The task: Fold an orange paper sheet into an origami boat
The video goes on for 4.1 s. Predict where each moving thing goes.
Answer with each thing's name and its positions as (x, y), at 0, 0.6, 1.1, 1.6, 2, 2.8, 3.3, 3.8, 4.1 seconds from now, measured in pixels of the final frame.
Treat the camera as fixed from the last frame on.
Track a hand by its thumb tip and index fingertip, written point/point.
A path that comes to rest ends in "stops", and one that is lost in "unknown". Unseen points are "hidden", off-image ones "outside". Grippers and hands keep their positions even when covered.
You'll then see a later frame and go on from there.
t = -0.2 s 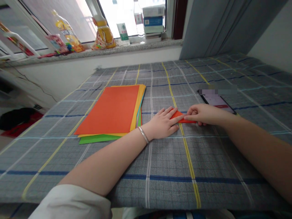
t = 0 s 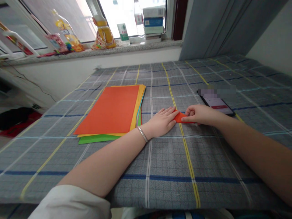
folded orange origami paper: (179, 117) (176, 114) (176, 110) (176, 112) (174, 112) (174, 111) (173, 113) (173, 113) (176, 114)
left hand: (175, 121)/(179, 112) (173, 122)/(173, 106) (173, 116)/(174, 105) (172, 116)/(173, 100) (171, 121)/(170, 121) (166, 114)/(163, 117) (165, 112)/(161, 114) (165, 112)/(166, 108) (172, 116)/(175, 111)
right hand: (180, 121)/(187, 119) (180, 123)/(183, 116) (177, 116)/(178, 114) (178, 114)/(173, 103) (177, 118)/(176, 123) (179, 113)/(184, 115) (180, 111)/(184, 117) (180, 112)/(185, 115) (181, 111)/(183, 112)

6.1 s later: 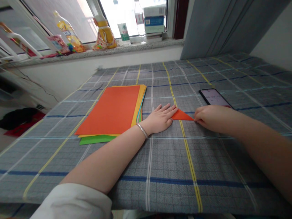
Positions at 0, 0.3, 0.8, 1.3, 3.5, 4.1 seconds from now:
folded orange origami paper: (180, 116) (180, 113) (177, 110) (175, 111) (180, 112) (177, 112)
left hand: (172, 119)/(178, 110) (175, 118)/(180, 109) (177, 119)/(177, 119) (171, 120)/(168, 121) (173, 126)/(180, 116) (176, 126)/(176, 110)

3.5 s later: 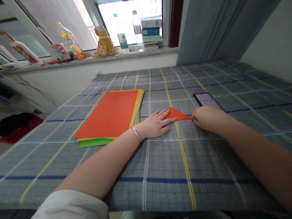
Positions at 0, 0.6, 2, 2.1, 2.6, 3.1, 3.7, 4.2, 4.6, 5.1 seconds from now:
folded orange origami paper: (176, 115) (173, 115) (172, 114) (176, 113) (173, 113) (172, 115) (173, 113) (174, 114) (174, 114) (177, 106)
left hand: (170, 128)/(176, 119) (173, 128)/(172, 112) (161, 116)/(169, 110) (167, 119)/(174, 117) (170, 123)/(171, 122) (162, 123)/(159, 125) (161, 119)/(157, 120) (167, 119)/(166, 112) (168, 119)/(168, 110) (171, 118)/(172, 108)
right hand: (193, 117)/(195, 121) (175, 121)/(170, 110) (184, 115)/(175, 107) (182, 115)/(175, 110) (179, 120)/(179, 123) (189, 119)/(190, 124) (189, 116)/(188, 115) (181, 119)/(177, 109) (181, 118)/(177, 113) (178, 106)/(176, 104)

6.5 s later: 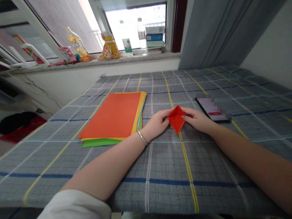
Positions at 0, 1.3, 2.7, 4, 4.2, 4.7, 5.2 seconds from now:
folded orange origami paper: (177, 119) (177, 124) (176, 123) (174, 127) (173, 124) (170, 117) (180, 117)
left hand: (168, 119)/(177, 110) (172, 125)/(171, 123) (177, 128)/(171, 116) (173, 114)/(169, 118) (170, 112)/(167, 116) (165, 107)/(164, 111) (178, 122)/(177, 123)
right hand: (181, 117)/(172, 110) (181, 127)/(176, 123) (177, 125)/(176, 114) (173, 116)/(176, 123) (174, 115)/(179, 123) (173, 118)/(175, 121) (179, 109)/(180, 110)

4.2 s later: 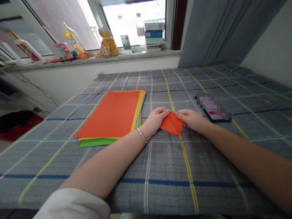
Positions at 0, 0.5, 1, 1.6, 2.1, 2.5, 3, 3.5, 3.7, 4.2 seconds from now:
folded orange origami paper: (172, 123) (169, 116) (179, 116) (178, 115) (180, 113) (178, 108) (173, 109) (176, 117) (175, 117) (174, 113)
left hand: (170, 111)/(167, 115) (164, 106)/(163, 110) (178, 121)/(177, 122) (177, 121)/(176, 126) (177, 120)/(176, 126) (175, 117)/(175, 121) (173, 113)/(172, 116) (177, 118)/(177, 119) (175, 118)/(176, 118) (174, 113)/(173, 117)
right hand: (173, 114)/(178, 122) (172, 117)/(174, 120) (179, 108)/(179, 109) (180, 105)/(177, 110) (183, 104)/(179, 110) (174, 119)/(177, 121) (175, 118)/(178, 121) (175, 114)/(174, 113) (177, 110)/(181, 113) (180, 106)/(181, 110)

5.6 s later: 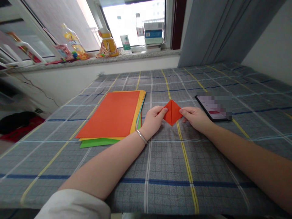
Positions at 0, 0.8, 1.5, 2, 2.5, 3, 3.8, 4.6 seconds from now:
folded orange origami paper: (172, 113) (174, 113) (173, 110) (174, 111) (174, 110) (174, 110) (174, 106) (174, 111)
left hand: (167, 109)/(168, 116) (175, 114)/(176, 113) (170, 111)/(171, 110) (175, 116)/(179, 109) (173, 113)/(175, 112) (164, 106)/(166, 105) (154, 100)/(152, 103) (152, 107)/(156, 103)
right hand: (178, 111)/(176, 115) (178, 114)/(176, 114) (181, 111)/(179, 110) (181, 111)/(179, 110) (179, 112)/(176, 112) (184, 106)/(182, 104) (192, 101)/(194, 101) (192, 107)/(192, 103)

